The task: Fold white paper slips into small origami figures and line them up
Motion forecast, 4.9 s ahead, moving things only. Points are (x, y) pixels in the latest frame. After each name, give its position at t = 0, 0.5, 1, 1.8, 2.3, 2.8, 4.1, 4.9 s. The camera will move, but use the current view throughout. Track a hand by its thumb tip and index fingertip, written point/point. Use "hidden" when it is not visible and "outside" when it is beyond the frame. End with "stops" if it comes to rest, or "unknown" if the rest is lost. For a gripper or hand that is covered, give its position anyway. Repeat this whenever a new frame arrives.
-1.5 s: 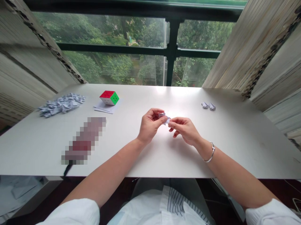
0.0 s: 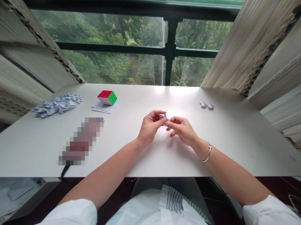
left hand: (168, 120)/(165, 114) (168, 118)/(165, 113) (166, 116)/(163, 112) (167, 118)/(163, 114) (168, 119)/(164, 113) (167, 118)/(165, 114) (164, 113)/(166, 111) (164, 114)/(162, 111)
right hand: (165, 124)/(169, 125) (167, 123)/(169, 125) (167, 123)/(168, 123) (167, 123)/(169, 123) (169, 122)/(171, 125) (169, 119)/(170, 123) (168, 122)/(171, 115) (168, 121)/(172, 116)

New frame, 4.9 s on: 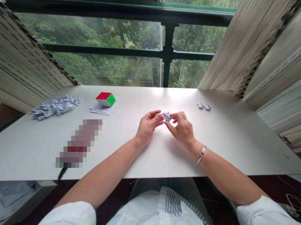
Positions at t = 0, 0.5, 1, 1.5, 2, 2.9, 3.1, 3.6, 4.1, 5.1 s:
small white origami figure: (166, 117) (167, 116) (195, 103) (219, 108) (215, 109) (216, 109) (215, 109) stops
left hand: (161, 115)/(160, 112) (158, 114)/(155, 110) (158, 115)/(155, 112) stops
right hand: (166, 122)/(170, 117) (166, 122)/(171, 117) (192, 105)/(198, 103) (217, 110)/(222, 110) (213, 110)/(220, 109) (232, 103)/(228, 100) (209, 104)/(207, 103) (212, 115)/(210, 113) (218, 112)/(216, 112) (218, 112)/(217, 106)

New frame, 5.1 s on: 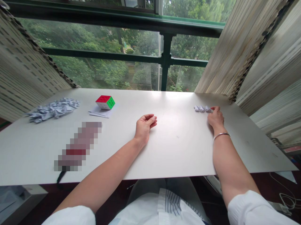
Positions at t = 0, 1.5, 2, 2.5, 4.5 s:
white paper slip: hidden hidden hidden (98, 116) (89, 92)
Rubik's cube: (105, 103) (105, 103) (100, 104) (95, 105) (100, 106)
right hand: (212, 114)/(212, 109) (178, 120)/(174, 119) stops

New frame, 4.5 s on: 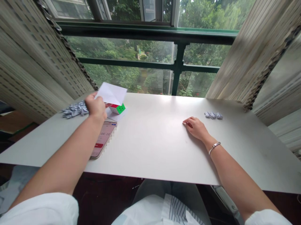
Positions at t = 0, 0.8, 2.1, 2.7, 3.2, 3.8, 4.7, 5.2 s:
white paper slip: (111, 94) (175, 127) (176, 129) (176, 132) (176, 132) (175, 132) (176, 134) (177, 128)
left hand: (105, 97)/(102, 91) (171, 121)/(169, 121) (172, 123)/(170, 121) (173, 124)/(170, 121) (172, 123)/(170, 121) (172, 123)/(170, 121) (173, 124)/(171, 123) (176, 128)/(172, 125)
right hand: (186, 124)/(183, 124) (181, 124)/(179, 124) (175, 128)/(177, 130) (176, 126)/(176, 129) (176, 125)/(177, 130) (177, 125)/(176, 130) (177, 124)/(178, 128) (181, 121)/(179, 125)

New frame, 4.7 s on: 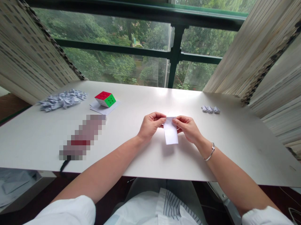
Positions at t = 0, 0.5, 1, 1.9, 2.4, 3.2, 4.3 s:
white paper slip: (171, 130) (172, 124) (174, 120) (168, 118) (169, 118) (169, 117) (170, 120)

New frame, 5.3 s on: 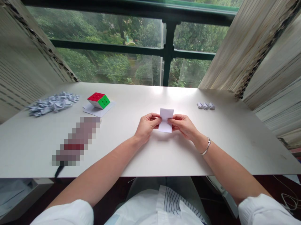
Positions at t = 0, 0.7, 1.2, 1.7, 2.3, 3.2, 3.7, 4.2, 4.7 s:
white paper slip: (166, 120) (168, 121) (166, 122) (165, 125) (166, 130) (166, 122) (164, 121) (160, 130) (158, 128)
left hand: (164, 118)/(161, 118) (163, 116)/(163, 117) (163, 116)/(161, 117) (162, 115)/(161, 116) (164, 117)/(163, 117) (164, 117)/(164, 118) (164, 118)/(161, 117) (167, 125)/(165, 125) (164, 121)/(161, 122)
right hand: (168, 120)/(168, 120) (170, 118)/(168, 117) (169, 119)/(167, 122) (167, 120)/(167, 122) (168, 118)/(170, 121) (169, 118)/(170, 121) (166, 121)/(169, 125) (162, 130)/(165, 133) (162, 135)/(166, 137)

